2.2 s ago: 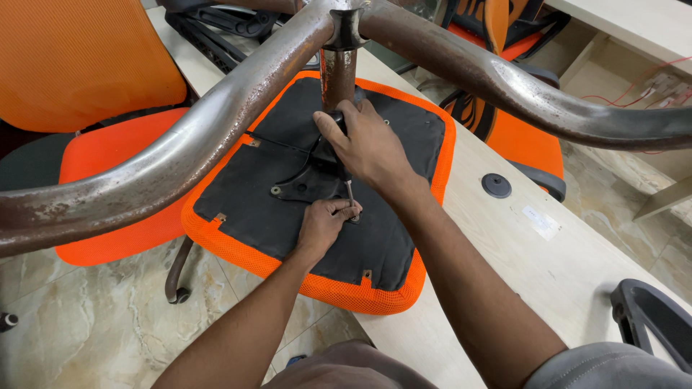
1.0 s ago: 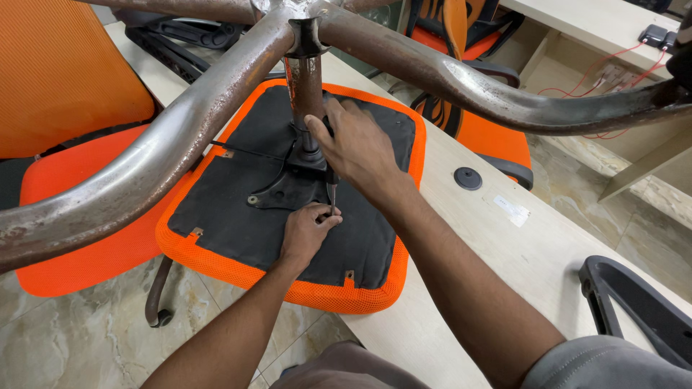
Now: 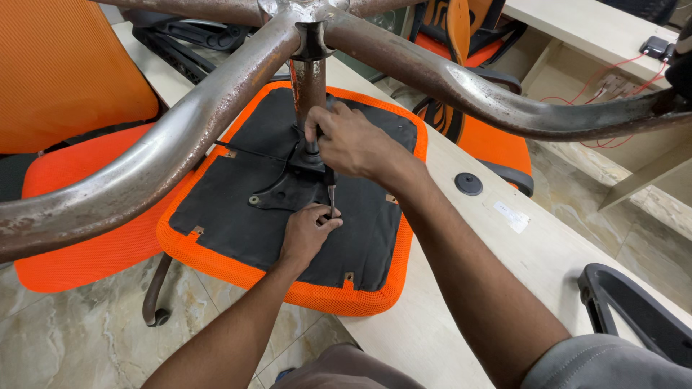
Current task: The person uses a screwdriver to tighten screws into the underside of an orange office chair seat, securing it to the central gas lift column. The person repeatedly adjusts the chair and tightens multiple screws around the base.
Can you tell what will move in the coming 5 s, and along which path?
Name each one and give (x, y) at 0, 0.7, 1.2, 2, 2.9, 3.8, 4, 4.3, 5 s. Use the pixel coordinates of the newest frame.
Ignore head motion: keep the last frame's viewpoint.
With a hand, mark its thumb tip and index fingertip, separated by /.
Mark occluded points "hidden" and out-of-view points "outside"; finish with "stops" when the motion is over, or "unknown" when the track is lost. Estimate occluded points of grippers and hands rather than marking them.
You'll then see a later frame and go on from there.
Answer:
dark-handled screwdriver: (330, 178) (330, 180) (343, 173) (332, 177) (337, 179) (328, 179) stops
right hand: (321, 143)/(311, 133) (308, 135)/(297, 126) (319, 139)/(327, 116) (310, 107)/(302, 122) (305, 128)/(342, 135) (305, 147)/(296, 142) (292, 112)/(304, 147) (300, 141)/(311, 134) (290, 148)/(284, 145)

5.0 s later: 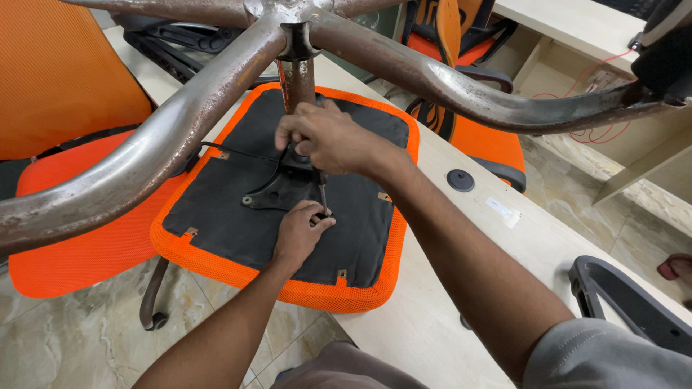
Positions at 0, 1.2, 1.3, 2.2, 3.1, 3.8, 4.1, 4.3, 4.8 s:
dark-handled screwdriver: (321, 177) (321, 185) (323, 185) (336, 168) (324, 176) (322, 181) (329, 176) (320, 184) (324, 171)
right hand: (284, 150)/(279, 147) (275, 145)/(273, 132) (274, 123)/(282, 136) (310, 130)/(342, 132) (302, 120)/(292, 123) (292, 113)/(293, 137) (300, 128)/(328, 124) (290, 117)/(294, 124) (315, 130)/(302, 119)

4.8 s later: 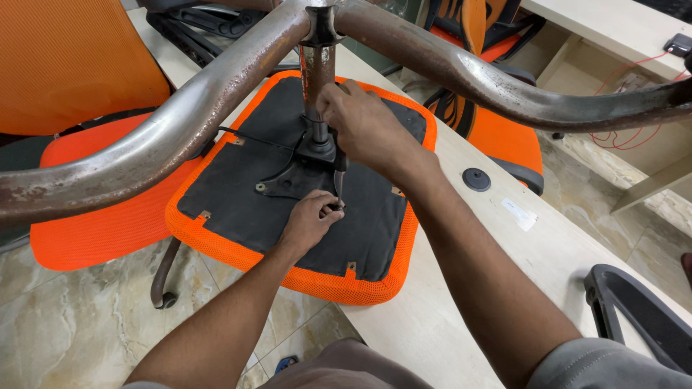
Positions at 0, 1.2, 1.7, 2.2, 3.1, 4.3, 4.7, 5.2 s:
dark-handled screwdriver: (341, 159) (339, 165) (341, 172) (338, 166) (337, 169) (345, 163) (338, 148) (358, 155)
right hand: (334, 117)/(322, 106) (309, 95)/(331, 82) (305, 105)/(313, 136) (299, 114)/(298, 107) (309, 104)/(315, 108) (330, 101)/(326, 106) (320, 114)/(322, 83) (344, 107)/(366, 106)

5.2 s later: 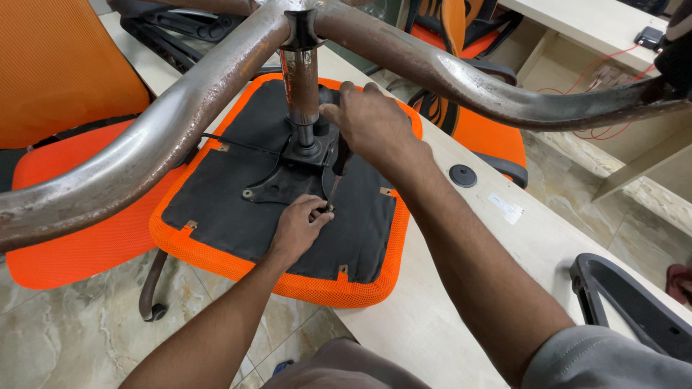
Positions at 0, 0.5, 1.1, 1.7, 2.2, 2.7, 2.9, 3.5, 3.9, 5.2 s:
dark-handled screwdriver: (343, 157) (329, 168) (329, 169) (328, 165) (328, 165) (325, 166) (330, 168) (328, 171) (325, 165) (328, 163)
right hand: (326, 110)/(349, 107) (304, 108)/(316, 100) (302, 105)/(306, 108) (293, 102)/(298, 115) (295, 102)/(292, 100) (300, 124)/(284, 110) (300, 95)/(298, 110) (291, 100)/(296, 110) (286, 111)/(283, 105) (298, 81)/(293, 109)

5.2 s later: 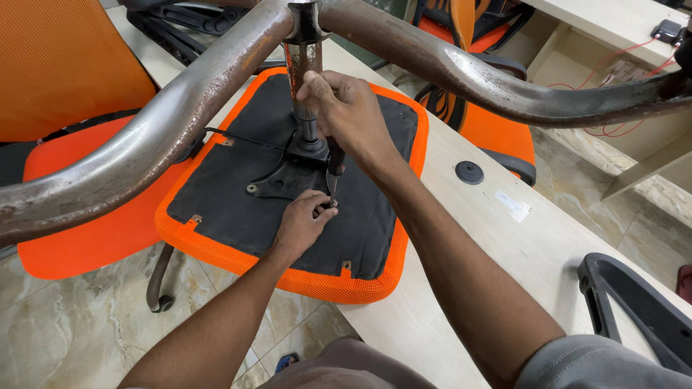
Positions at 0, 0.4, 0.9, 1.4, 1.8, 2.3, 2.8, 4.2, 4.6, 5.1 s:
dark-handled screwdriver: (335, 158) (326, 161) (334, 161) (338, 156) (328, 166) (328, 156) (322, 154) (323, 149) (325, 140) (331, 152)
right hand: (308, 74)/(302, 102) (306, 111)/(282, 90) (312, 126)/(306, 104) (308, 107)/(334, 102) (289, 103)/(294, 116) (292, 111)/(291, 96) (297, 117)/(284, 87) (294, 88)/(291, 94) (297, 117)/(302, 81) (305, 104)/(319, 91)

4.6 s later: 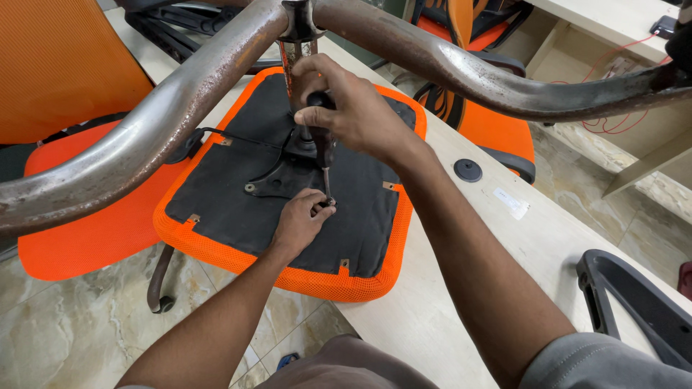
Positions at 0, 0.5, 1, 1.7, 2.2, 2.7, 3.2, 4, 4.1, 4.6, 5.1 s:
dark-handled screwdriver: (322, 140) (329, 152) (329, 156) (328, 156) (322, 154) (325, 157) (327, 159) (328, 156) (326, 154) (330, 153) (324, 159)
right hand: (294, 118)/(298, 81) (302, 104)/(316, 91) (292, 98)/(320, 91) (299, 95)/(313, 83) (297, 98)/(317, 81) (296, 86)/(313, 79) (302, 94)/(314, 95) (307, 87)/(329, 81) (302, 94)/(319, 75) (312, 88)/(329, 79) (300, 91)/(300, 93)

